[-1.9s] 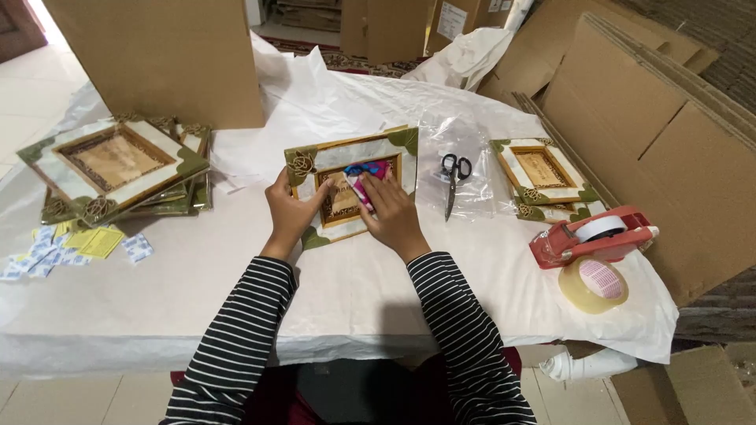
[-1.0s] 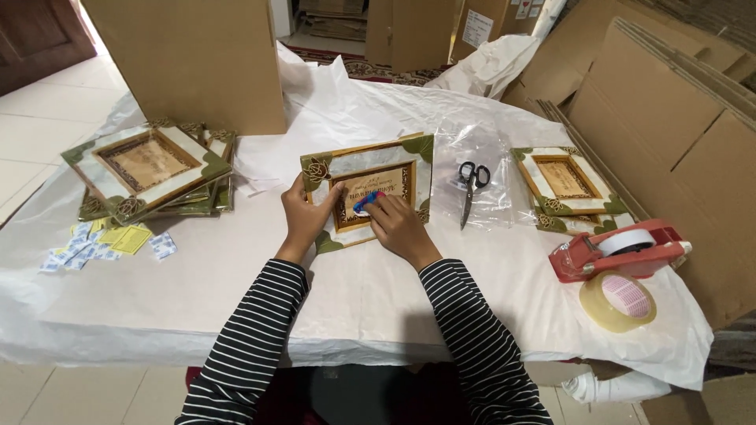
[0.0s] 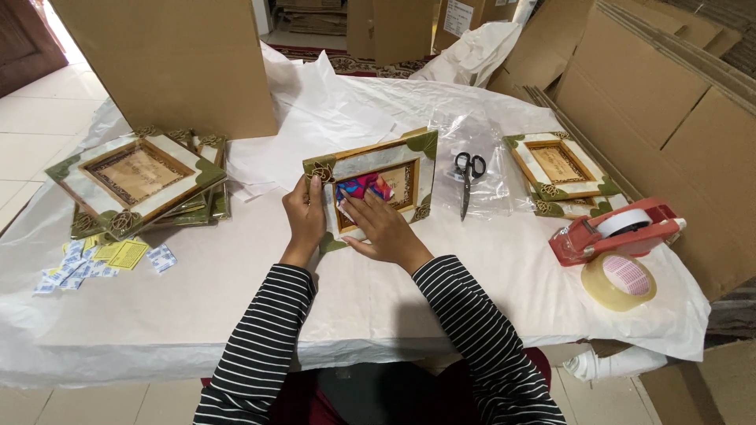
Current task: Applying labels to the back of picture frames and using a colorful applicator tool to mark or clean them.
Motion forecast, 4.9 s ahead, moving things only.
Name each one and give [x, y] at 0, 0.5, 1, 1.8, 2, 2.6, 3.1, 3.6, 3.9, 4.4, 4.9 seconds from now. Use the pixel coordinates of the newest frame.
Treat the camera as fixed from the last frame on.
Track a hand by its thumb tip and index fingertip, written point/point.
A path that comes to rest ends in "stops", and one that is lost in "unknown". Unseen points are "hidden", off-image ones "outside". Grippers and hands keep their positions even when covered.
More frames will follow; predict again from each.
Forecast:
colorful pink and blue cloth: [364, 189] [362, 193] [361, 206] [360, 214] [360, 214] [382, 181] [374, 204] [391, 178] [395, 174] [402, 183] [389, 194]
left hand: [315, 174]/[322, 196] [313, 173]/[318, 203] [330, 172]/[329, 196] [343, 187]/[326, 179] stops
right hand: [344, 240]/[341, 206] [345, 241]/[341, 209] [349, 239]/[346, 213] [365, 226]/[359, 225] [363, 225]/[358, 225] [387, 188]/[376, 185] [377, 215]/[373, 218] [385, 196]/[378, 184] [384, 195]/[386, 176] [403, 194]/[401, 192] [387, 208]/[386, 206]

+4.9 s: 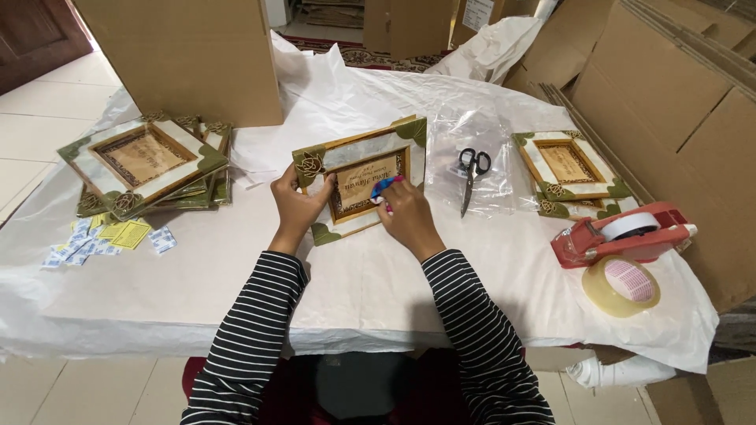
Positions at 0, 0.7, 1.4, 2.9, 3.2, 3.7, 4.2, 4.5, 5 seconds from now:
colorful pink and blue cloth: [385, 188] [377, 193] [400, 163] [349, 197] [350, 208] [371, 197] [398, 185] [401, 186] [408, 169]
left hand: [333, 176]/[318, 166] [333, 177]/[317, 168] [329, 172]/[316, 173] [318, 168]/[314, 181] [318, 166]/[314, 183] [328, 168]/[319, 174] [335, 170]/[321, 168] [332, 168]/[321, 168] [325, 165]/[321, 175]
right hand: [383, 202]/[381, 199] [377, 205]/[375, 205] [395, 188]/[398, 167] [340, 236]/[339, 218] [338, 233]/[340, 227] [367, 209]/[367, 210] [395, 194]/[396, 193] [404, 195]/[402, 184] [409, 177]/[407, 174]

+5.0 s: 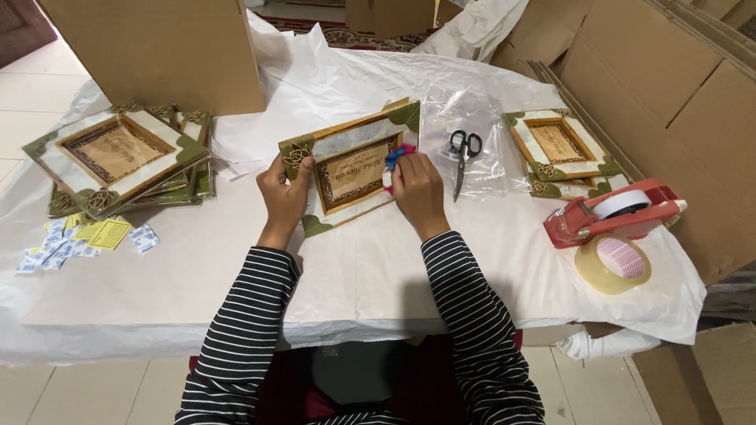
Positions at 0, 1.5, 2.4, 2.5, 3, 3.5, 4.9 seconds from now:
colorful pink and blue cloth: [397, 157] [335, 172] [347, 198] [359, 193] [385, 181] [350, 195] [387, 181]
left hand: [309, 155]/[305, 166] [301, 155]/[305, 172] [327, 168]/[307, 160] stops
right hand: [398, 165]/[396, 162] [324, 240]/[320, 194] [355, 203]/[349, 202] [366, 200]/[361, 199] [384, 188]/[384, 186] [352, 207]/[349, 204] [388, 184]/[391, 187]

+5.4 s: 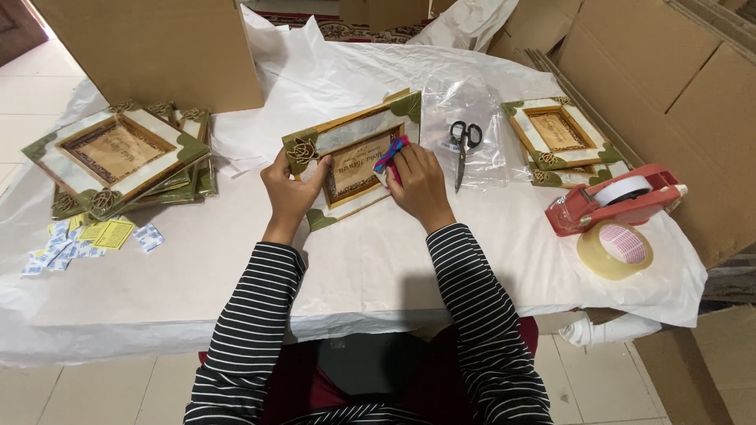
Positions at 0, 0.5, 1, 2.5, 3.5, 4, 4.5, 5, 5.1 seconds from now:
colorful pink and blue cloth: [391, 155] [386, 142] [342, 159] [421, 166] [415, 162] [414, 169] [419, 177] [420, 186] [420, 184]
left hand: [328, 158]/[310, 151] [325, 155]/[308, 152] [308, 154]/[308, 161] [332, 156]/[311, 147] [327, 149]/[311, 144] [324, 150]/[309, 149] [303, 143]/[298, 150] [297, 147]/[296, 161] [306, 148]/[301, 162]
right hand: [387, 166]/[393, 156] [370, 174]/[382, 145] [331, 209]/[329, 178] [409, 160]/[424, 146] [410, 159]/[419, 142] [407, 158]/[415, 146] [420, 149]/[421, 160] [437, 146]/[431, 167] [438, 145]/[434, 167]

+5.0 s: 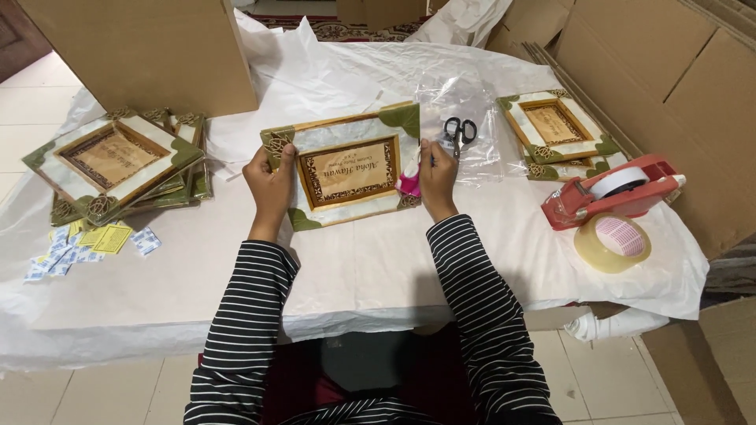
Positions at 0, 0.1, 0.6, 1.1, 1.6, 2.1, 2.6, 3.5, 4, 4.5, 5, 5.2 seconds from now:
colorful pink and blue cloth: [411, 183] [411, 181] [450, 142] [405, 126] [355, 143] [335, 138] [339, 147] [398, 121] [426, 113] [411, 119] [384, 127] [408, 118]
left hand: [287, 148]/[286, 162] [294, 148]/[291, 163] [295, 153]/[291, 170] [292, 158]/[290, 170] [277, 163]/[289, 169] [273, 161]/[289, 167] [277, 167]/[288, 170] stops
right hand: [427, 142]/[421, 163] [428, 142]/[424, 163] [472, 133]/[458, 128] [360, 187]/[379, 140] [319, 207]/[317, 162] [303, 200]/[298, 162] [314, 194]/[314, 162] [353, 160]/[383, 117] [374, 153]/[423, 119] [364, 155]/[404, 115] [343, 173]/[366, 126] [364, 158]/[397, 115]

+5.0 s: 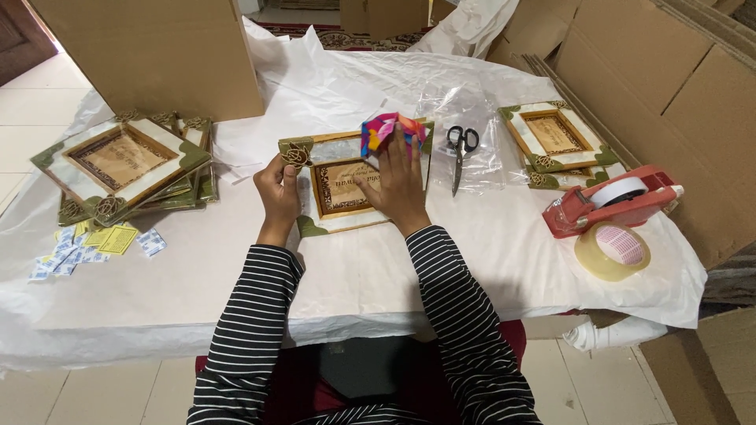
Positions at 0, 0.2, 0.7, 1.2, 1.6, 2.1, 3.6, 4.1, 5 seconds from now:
colorful pink and blue cloth: [391, 133] [414, 125] [435, 118] [434, 118] [434, 118] [434, 118] [344, 151] [317, 164] [363, 146]
right hand: [350, 177]/[373, 133] [371, 163]/[404, 122] [392, 154]/[432, 120] [395, 156]/[432, 123] [396, 154]/[432, 121] [396, 155]/[433, 123] [314, 203]/[320, 159] [297, 215]/[304, 181] [366, 160]/[366, 146]

